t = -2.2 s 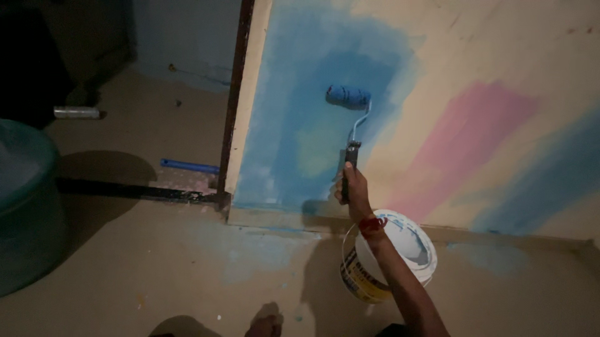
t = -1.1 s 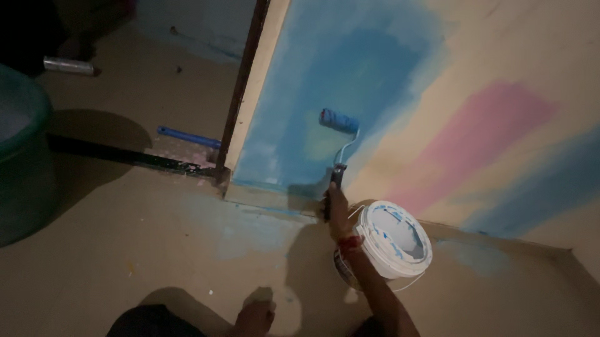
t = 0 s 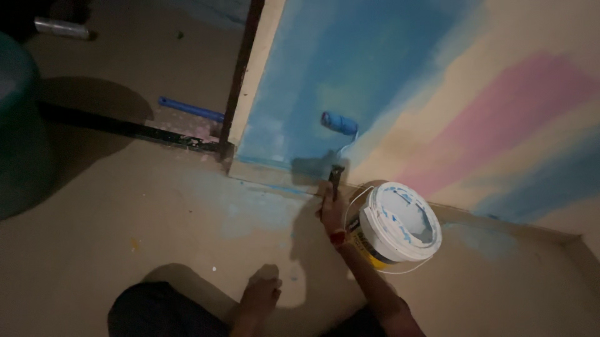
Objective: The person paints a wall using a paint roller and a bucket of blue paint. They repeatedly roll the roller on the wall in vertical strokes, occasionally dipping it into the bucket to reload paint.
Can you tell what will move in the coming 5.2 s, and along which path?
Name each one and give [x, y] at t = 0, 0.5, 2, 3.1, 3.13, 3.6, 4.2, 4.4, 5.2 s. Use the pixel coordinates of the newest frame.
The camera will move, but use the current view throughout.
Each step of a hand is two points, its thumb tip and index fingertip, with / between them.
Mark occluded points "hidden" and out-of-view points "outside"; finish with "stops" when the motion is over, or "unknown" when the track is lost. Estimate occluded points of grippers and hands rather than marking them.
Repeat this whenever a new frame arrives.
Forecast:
small blue paint roller with black handle: [341, 148] [383, 101] [373, 144] [358, 159] [359, 159] [371, 148] [388, 117] [375, 131] [374, 134]
white paint bucket: [394, 226] [394, 226] [394, 226] [396, 226] [396, 227] [371, 230] [247, 226] [232, 223] [235, 218]
left hand: [277, 291]/[277, 285] [277, 291]/[273, 284] [272, 290]/[272, 285] [372, 239]/[358, 220] [380, 234]/[364, 215] [344, 223]/[328, 204] [197, 209]/[193, 200] [180, 200]/[173, 206] [182, 176]/[168, 189]
right hand: [329, 185]/[323, 196] [368, 143]/[359, 156] [369, 175]/[360, 191] [367, 187]/[359, 206] [369, 187]/[361, 206] [385, 175]/[379, 196] [384, 154]/[376, 171] [366, 167]/[359, 178] [363, 173]/[373, 164]

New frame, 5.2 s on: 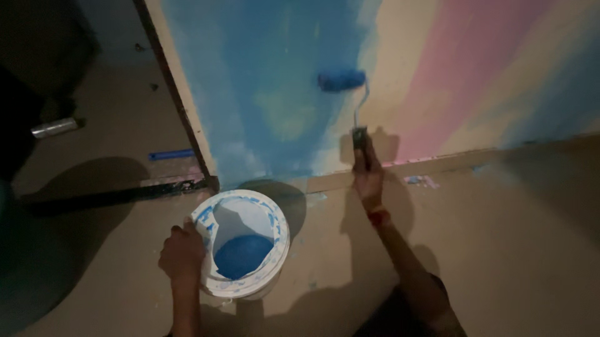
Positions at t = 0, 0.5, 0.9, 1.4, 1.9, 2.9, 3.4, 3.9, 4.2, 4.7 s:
small blue paint roller with black handle: [355, 110] [347, 168] [347, 155] [347, 154] [353, 145] [354, 128] [338, 176] [341, 164] [338, 178] [343, 159]
right hand: [358, 154]/[367, 140] [354, 200]/[358, 187] [352, 190]/[352, 185] [349, 190]/[351, 191] [352, 181]/[354, 179] [361, 167]/[362, 161] [341, 208]/[344, 209] [344, 200]/[343, 200] [342, 210]/[345, 207] [349, 195]/[350, 192]

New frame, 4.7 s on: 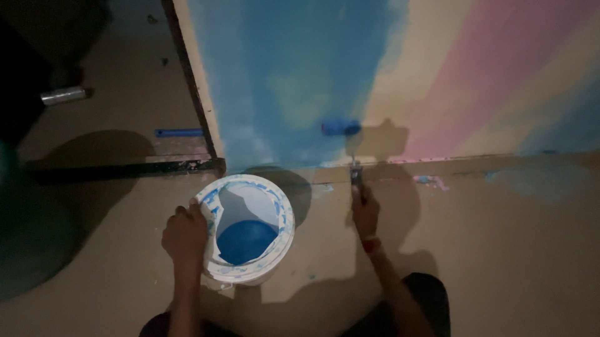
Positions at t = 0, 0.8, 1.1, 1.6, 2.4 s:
small blue paint roller with black handle: [352, 152] [341, 180] [357, 132] [332, 183] [337, 185]
right hand: [355, 189]/[357, 186] [344, 208]/[346, 208] [355, 175]/[352, 185] [337, 212]/[335, 218] [341, 214]/[340, 212]

